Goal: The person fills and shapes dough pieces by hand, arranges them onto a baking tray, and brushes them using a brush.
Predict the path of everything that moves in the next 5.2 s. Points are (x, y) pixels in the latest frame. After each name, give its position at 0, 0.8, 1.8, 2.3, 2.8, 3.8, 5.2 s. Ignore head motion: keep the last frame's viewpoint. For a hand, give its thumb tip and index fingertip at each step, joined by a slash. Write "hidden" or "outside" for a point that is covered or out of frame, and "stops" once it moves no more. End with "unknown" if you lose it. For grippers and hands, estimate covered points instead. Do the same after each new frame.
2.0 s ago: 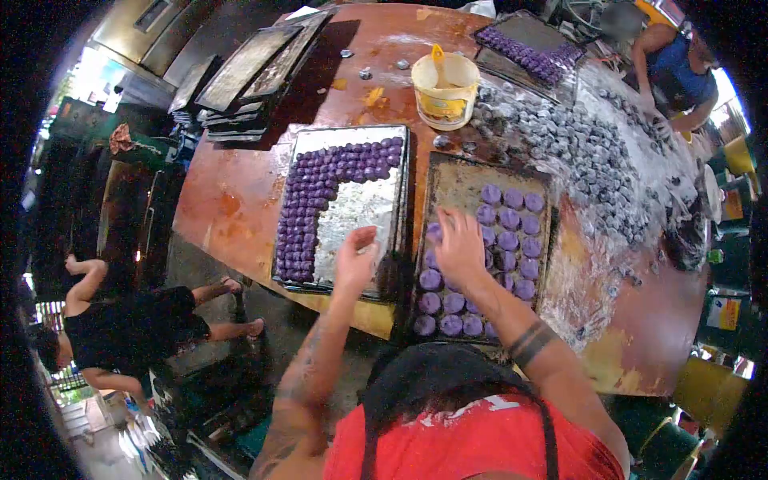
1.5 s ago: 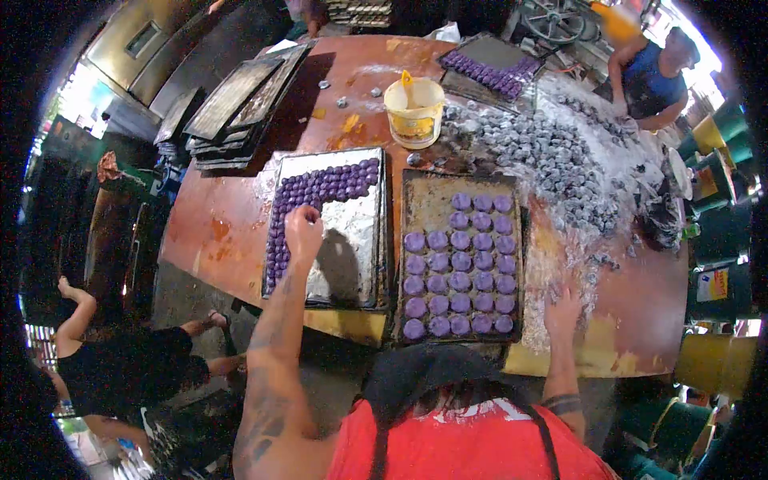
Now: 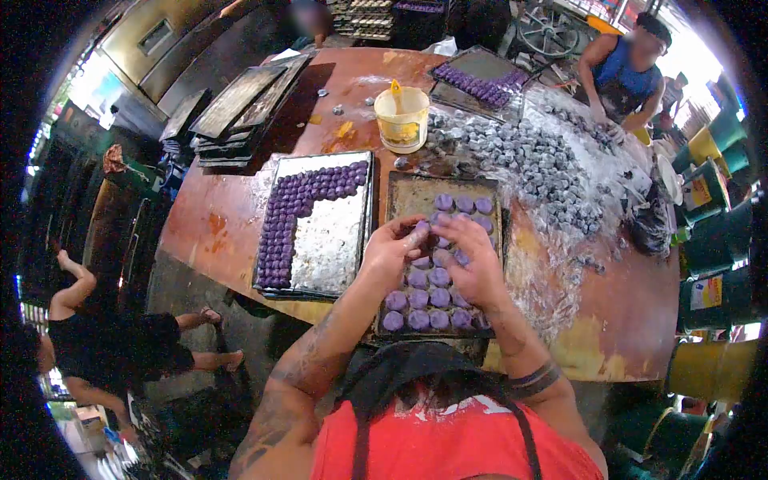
purple dough piece: (425, 233) (421, 218) (429, 214) stops
purple dough piece: hidden hidden hidden hidden (318, 234) (415, 259) (451, 245)
floured filling lump: hidden hidden hidden hidden (559, 269) (424, 258) hidden
left hand: (425, 230)/(424, 223) (411, 237)/(393, 216) (409, 271)/(406, 256) (383, 266)/(374, 251) (326, 239)/(324, 233) (417, 257)/(418, 245) (440, 252)/(446, 250)
right hand: (441, 255)/(439, 229) (425, 219)/(426, 208) (538, 197)/(541, 189) (592, 260)/(598, 261) (547, 270)/(551, 262) (433, 266)/(431, 252) (423, 258)/(435, 238)

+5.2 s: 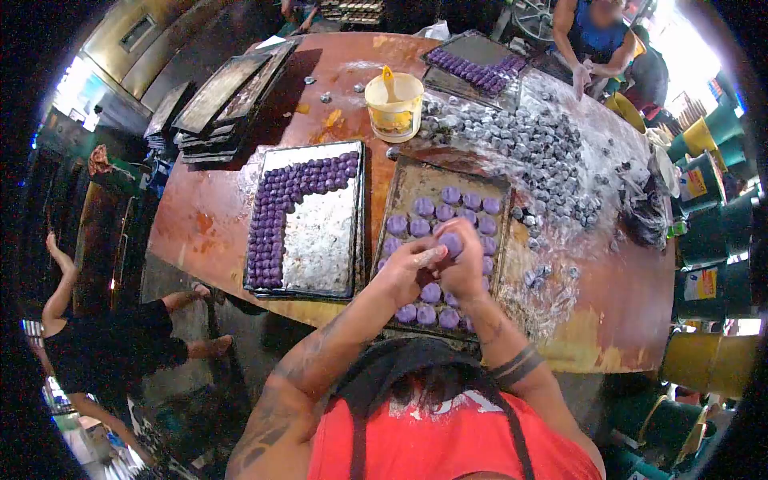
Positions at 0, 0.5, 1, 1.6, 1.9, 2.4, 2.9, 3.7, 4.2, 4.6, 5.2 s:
purple dough piece: (450, 244) (400, 203) stops
purple dough piece: hidden hidden (302, 208) (371, 227) (397, 251) (427, 236) (444, 243) (425, 190) stops
purple dough piece: hidden hidden hidden hidden hidden hidden hidden hidden (307, 196) (405, 247) (423, 240)
floured filling lump: hidden hidden hidden (417, 248) (403, 254) hidden hidden hidden hidden hidden hidden
floured filling lump: hidden hidden hidden hidden hidden hidden hidden hidden (526, 222) (411, 242) hidden
left hand: (439, 252)/(445, 248) (386, 243)/(372, 222) (314, 214)/(310, 211) (382, 231)/(377, 222) (398, 255)/(402, 244) (421, 248)/(417, 238) (443, 244)/(448, 237) (374, 224)/(373, 218) (315, 199)/(313, 194) (411, 246)/(412, 235) (423, 251)/(420, 238)
right hand: (420, 258)/(433, 237) (404, 205)/(405, 194) (519, 222)/(517, 205) (423, 252)/(422, 242) (407, 267)/(399, 246) (442, 238)/(441, 226) (427, 248)/(438, 233) (416, 209)/(421, 185) (525, 224)/(529, 215) (424, 251)/(417, 235) (438, 243)/(438, 232)

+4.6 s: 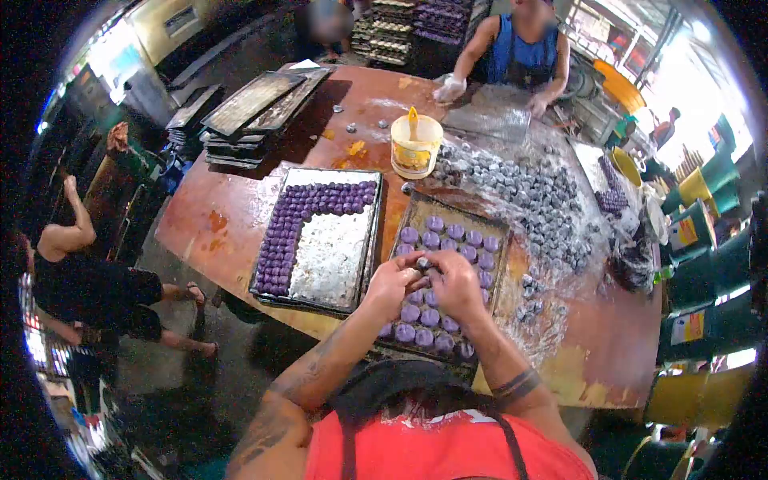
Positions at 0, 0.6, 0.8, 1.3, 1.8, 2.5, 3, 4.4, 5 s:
yellow-handled brush: (413, 124) (413, 124) (413, 124) (413, 124) (413, 124) (413, 124) (413, 124) (414, 137) (407, 148)
purple dough piece: (415, 269) (437, 259) (424, 262) (436, 266) (418, 217) stops
left hand: (422, 268)/(423, 258) (436, 267)/(434, 257) (423, 255)/(423, 246) (431, 262)/(433, 261) (393, 260)/(377, 239) (370, 342)/(362, 327) (363, 338)/(363, 334) (374, 202)/(373, 194) (409, 169)/(401, 164)
right hand: (433, 272)/(429, 257) (450, 262)/(451, 251) (435, 275)/(432, 258) (414, 274)/(427, 253) (420, 215)/(425, 211) (491, 317)/(500, 308) (489, 339)/(496, 338) (413, 138)/(411, 131) (411, 151)/(408, 147)

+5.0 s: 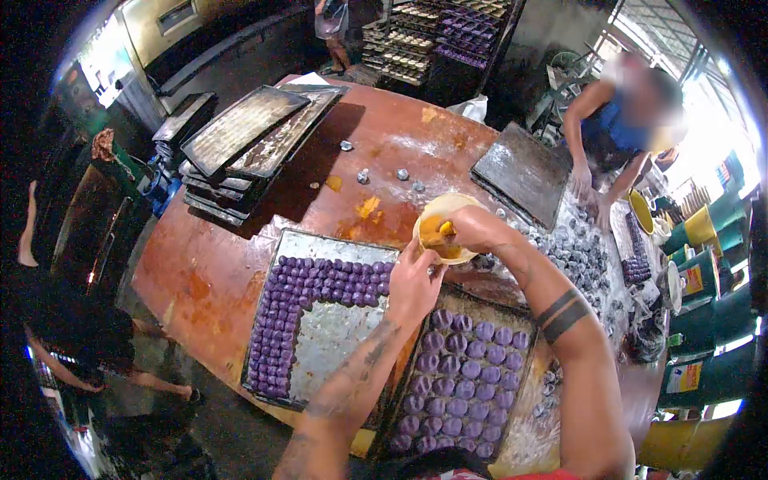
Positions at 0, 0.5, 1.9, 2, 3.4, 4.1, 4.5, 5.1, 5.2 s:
yellow-handled brush: (442, 233) (456, 209) (493, 347) (434, 354) (529, 375) (414, 447) (472, 451) (428, 465) (441, 439)
left hand: (443, 266)/(434, 260) (446, 264)/(436, 250) (359, 384)/(354, 371) (358, 405)/(353, 391) (281, 463)/(279, 461) (285, 446)/(285, 445) (287, 435)/(288, 434) (294, 447)/(294, 445) (293, 452)/(293, 448)
right hand: (447, 240)/(443, 231) (449, 218)/(453, 210) (495, 348)/(489, 348) (430, 364)/(430, 359) (513, 378)/(517, 377) (421, 452)/(426, 447) (467, 456)/(473, 450) (433, 467)/(434, 463) (439, 437)/(441, 436)

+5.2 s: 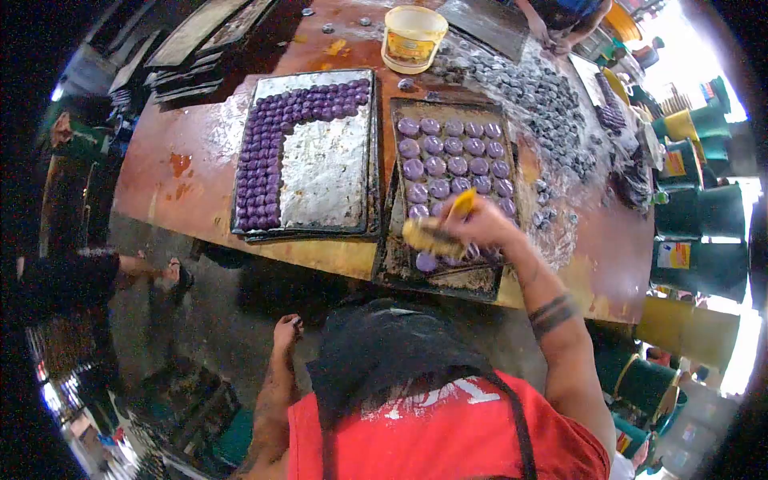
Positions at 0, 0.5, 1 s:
yellow-handled brush: (446, 223) (460, 184) (506, 234)
left hand: (297, 318)/(297, 315) (345, 298)/(343, 294) (410, 279)/(395, 263)
right hand: (444, 224)/(446, 225) (457, 186)/(457, 184) (511, 245)/(508, 236)

